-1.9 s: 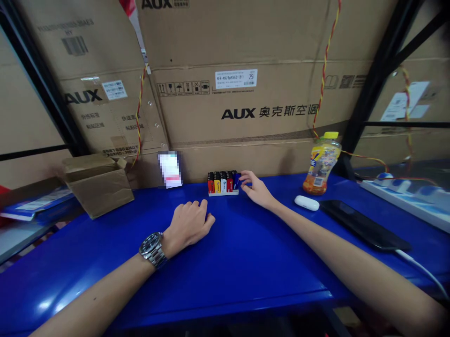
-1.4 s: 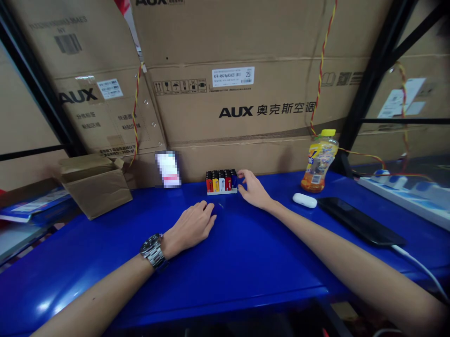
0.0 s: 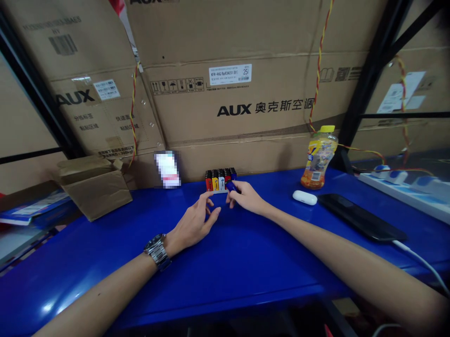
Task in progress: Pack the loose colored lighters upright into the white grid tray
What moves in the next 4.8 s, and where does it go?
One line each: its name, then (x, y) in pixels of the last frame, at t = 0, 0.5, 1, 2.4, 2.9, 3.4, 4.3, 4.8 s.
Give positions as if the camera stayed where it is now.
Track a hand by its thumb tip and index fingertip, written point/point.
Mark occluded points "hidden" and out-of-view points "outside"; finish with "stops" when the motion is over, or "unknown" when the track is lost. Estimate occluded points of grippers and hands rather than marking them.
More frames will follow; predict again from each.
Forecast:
white grid tray: (221, 191) (221, 191) (221, 191) (221, 191) (231, 198) (232, 202) (235, 194) (234, 194)
blue lighter: (233, 187) (244, 186) (246, 182) (234, 182) hidden hidden hidden hidden
bunch of orange lighters: (209, 183) (209, 183) (209, 183) (209, 183) (223, 193) (230, 197) (218, 186) (216, 186)
left hand: (219, 209)/(215, 194) (223, 216)/(221, 206) (224, 216)/(222, 208) (207, 175)/(204, 173) (208, 167)/(209, 175) unknown
right hand: (230, 195)/(228, 195) (241, 171)/(241, 184) (246, 167)/(244, 178) (245, 180)/(244, 172) (248, 180)/(245, 178) (247, 182)/(244, 186) (248, 188)/(240, 171) (248, 189)/(239, 171)

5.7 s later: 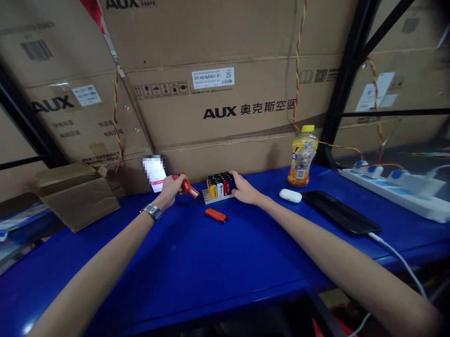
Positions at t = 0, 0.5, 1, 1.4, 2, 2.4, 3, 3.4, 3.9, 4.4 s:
orange lighter: (216, 215) (216, 215) (198, 211) (195, 199) hidden hidden hidden hidden hidden hidden
bunch of orange lighters: (188, 188) (188, 207) (185, 204) (187, 199) (174, 200) stops
left hand: (188, 178)/(189, 184) (181, 191)/(175, 199) (194, 209)/(187, 198) (198, 205)/(196, 194) (225, 183)/(218, 169) (232, 179)/(226, 174) (215, 179)/(214, 188) (207, 184)/(209, 186) (207, 187)/(211, 185) (202, 186)/(208, 182)
right hand: (235, 191)/(227, 173) (219, 199)/(221, 200) (204, 215)/(199, 210) (228, 190)/(222, 181) (227, 197)/(230, 183) unknown

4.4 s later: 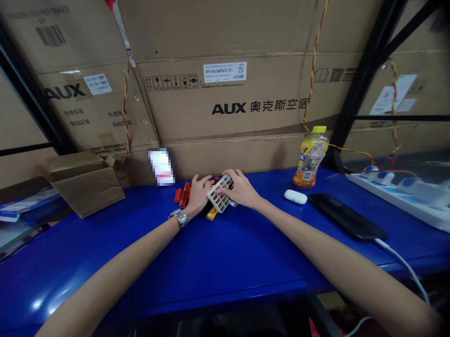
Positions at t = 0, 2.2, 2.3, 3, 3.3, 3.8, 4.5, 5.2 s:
white grid tray: (221, 194) (224, 183) (225, 180) (227, 175) (230, 170) (217, 192) (225, 211) (220, 206)
yellow lighter: hidden hidden hidden hidden hidden hidden (232, 194) (237, 181)
right hand: (216, 190)/(222, 175) (234, 163)/(231, 171) (236, 163)/(232, 170) (238, 162)/(234, 167) (239, 163)/(238, 166) (229, 169)/(228, 171) (228, 198)/(229, 195) unknown

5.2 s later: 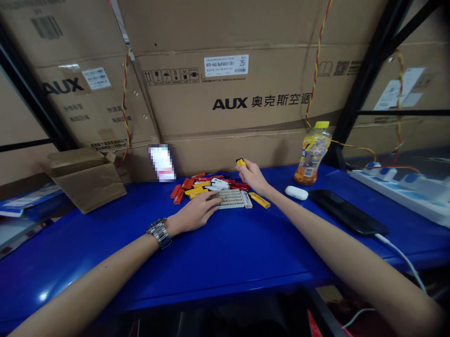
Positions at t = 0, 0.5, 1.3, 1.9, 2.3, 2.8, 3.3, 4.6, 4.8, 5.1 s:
yellow lighter: (238, 178) (241, 169) (217, 183) (209, 189) stops
yellow lighter: hidden hidden (200, 194) (199, 195) (191, 180) (185, 184) (186, 190) (208, 192) stops
left hand: (217, 207)/(225, 201) (217, 209)/(221, 204) (197, 197)/(199, 197) (200, 197)/(197, 200) (190, 186)/(189, 189) (193, 189)/(191, 185) (193, 181)/(187, 196) (206, 192)/(205, 186) (205, 193)/(207, 184) (198, 194)/(202, 181)

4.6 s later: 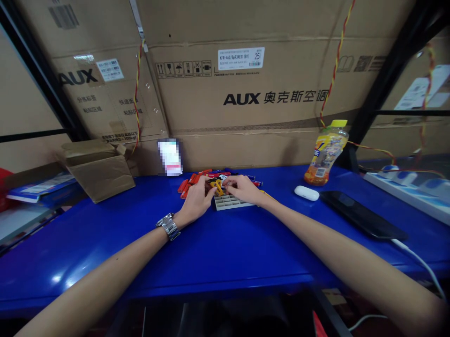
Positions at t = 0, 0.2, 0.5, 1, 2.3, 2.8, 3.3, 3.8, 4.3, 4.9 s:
yellow lighter: hidden hidden (206, 186) (207, 189) (197, 176) (194, 188) (196, 188) (211, 193) (217, 192) (217, 190)
left hand: (215, 188)/(214, 181) (214, 189)/(216, 179) (206, 189)/(210, 177) (203, 193)/(205, 188) (203, 184)/(202, 181) (195, 174)/(197, 191) (193, 174)/(201, 190) (213, 185)/(211, 184) (215, 188)/(216, 188) (206, 189)/(207, 186)
right hand: (229, 188)/(222, 189) (229, 188)/(222, 189) (229, 189)/(222, 190) (225, 188)/(214, 179) (232, 186)/(221, 177) stops

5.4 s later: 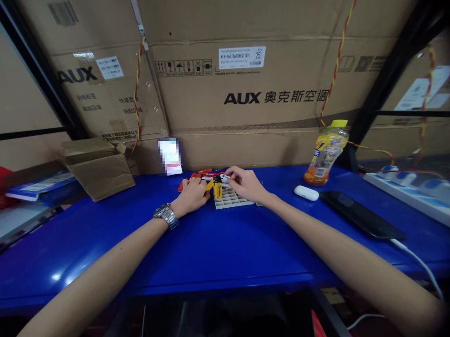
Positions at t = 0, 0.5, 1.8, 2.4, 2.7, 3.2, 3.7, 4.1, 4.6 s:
white grid tray: (232, 198) (228, 196) (223, 191) stops
yellow lighter: (210, 185) (205, 194) (196, 193) (199, 178) (207, 183) (208, 188) (207, 189) hidden hidden
yellow lighter: (270, 197) (270, 197) hidden hidden hidden hidden (272, 201) (249, 171) (206, 184)
left hand: (208, 190)/(207, 189) (210, 196)/(205, 197) (197, 180)/(199, 195) (202, 173)/(204, 180) (208, 179)/(207, 179) (209, 186)/(207, 190) (210, 185)/(204, 183) (215, 185)/(212, 186) (214, 186)/(212, 188)
right hand: (228, 182)/(223, 178) (233, 205)/(229, 192) (226, 199)/(222, 188) (226, 199)/(223, 188) (226, 199)/(222, 189) (228, 191)/(224, 184) (265, 197)/(261, 190) (250, 180)/(248, 165) (217, 200)/(215, 176)

